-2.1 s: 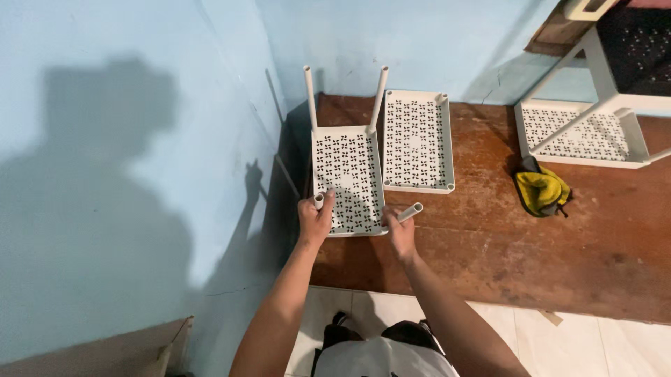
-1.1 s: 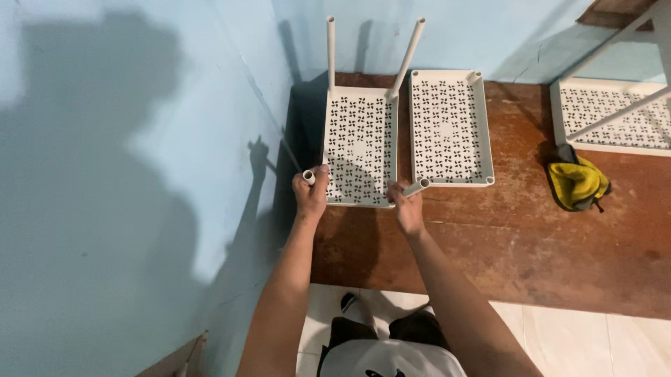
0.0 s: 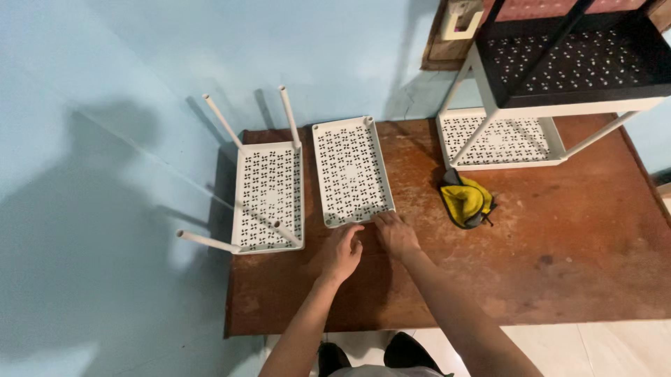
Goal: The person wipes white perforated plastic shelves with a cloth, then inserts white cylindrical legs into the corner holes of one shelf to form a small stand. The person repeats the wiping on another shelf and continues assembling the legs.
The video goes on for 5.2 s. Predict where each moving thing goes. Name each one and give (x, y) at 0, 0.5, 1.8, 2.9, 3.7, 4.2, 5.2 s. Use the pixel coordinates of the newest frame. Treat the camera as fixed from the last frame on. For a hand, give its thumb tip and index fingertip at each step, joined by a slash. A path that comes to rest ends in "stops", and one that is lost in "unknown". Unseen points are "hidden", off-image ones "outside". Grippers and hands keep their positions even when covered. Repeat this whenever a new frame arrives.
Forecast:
white perforated shelf without legs: (352, 172) (396, 178) (398, 185) (391, 183) (393, 182) (394, 180) (387, 179)
yellow and gray cloth: (465, 201) (465, 201) (384, 196) (381, 175) (388, 156) (391, 151) (367, 185)
left hand: (358, 241)/(359, 228) (400, 243)/(405, 231) (363, 192)/(360, 166) (358, 173)/(358, 146) (358, 172)/(354, 143) (359, 174)/(355, 144) (360, 164)/(354, 147)
right hand: (383, 236)/(376, 215) (419, 241)/(409, 232) (389, 227)/(382, 209) (384, 189)/(384, 171) (382, 154)/(392, 145) (386, 147)/(399, 140) (363, 193)/(362, 177)

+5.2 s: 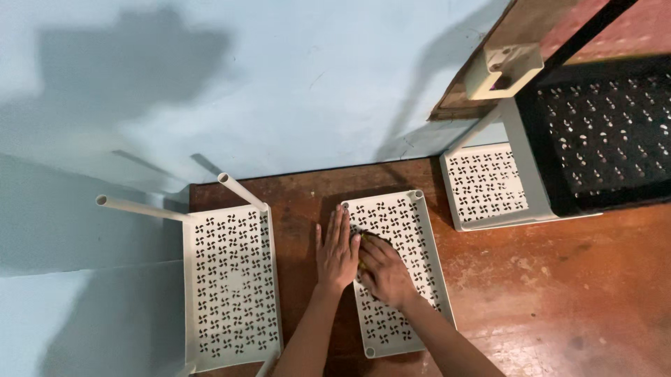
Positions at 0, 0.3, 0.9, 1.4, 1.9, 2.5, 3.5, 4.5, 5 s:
white perforated shelf without legs: (395, 272) (400, 267) (396, 270) (394, 269) (395, 269) (395, 270) (402, 270) (401, 267) (437, 281)
yellow and gray cloth: (365, 252) (369, 262) (374, 260) (382, 213) (397, 237) (406, 246) (374, 241) (372, 273) (413, 266)
left hand: (356, 234)/(346, 208) (357, 249)/(349, 225) (356, 250)/(345, 224) (355, 252)/(344, 218) (356, 250)/(346, 218) (356, 251)/(345, 219) (364, 287)/(357, 261) (365, 293)/(350, 265) (395, 303)/(389, 275)
right hand: (363, 270)/(360, 250) (376, 280)/(366, 258) (371, 289)/(372, 258) (381, 222)/(387, 200) (403, 253)/(399, 226) (409, 270)/(412, 241) (378, 251)/(377, 227) (377, 296)/(369, 267) (414, 279)/(417, 253)

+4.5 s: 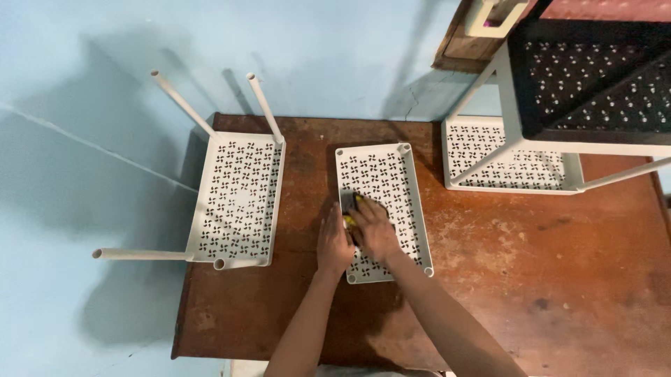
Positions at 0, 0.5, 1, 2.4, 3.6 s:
white perforated shelf without legs: (382, 213) (407, 213) (413, 193) (401, 290) (378, 318)
yellow and gray cloth: (354, 215) (389, 203) (428, 228) (385, 345) (370, 347)
left hand: (345, 232)/(336, 203) (368, 230)/(366, 199) (373, 240)/(359, 198) (367, 353)/(374, 342) (338, 323)/(319, 275)
right hand: (355, 235)/(353, 209) (388, 215)/(394, 191) (440, 243)/(434, 218) (381, 333)/(396, 290) (362, 364)/(369, 347)

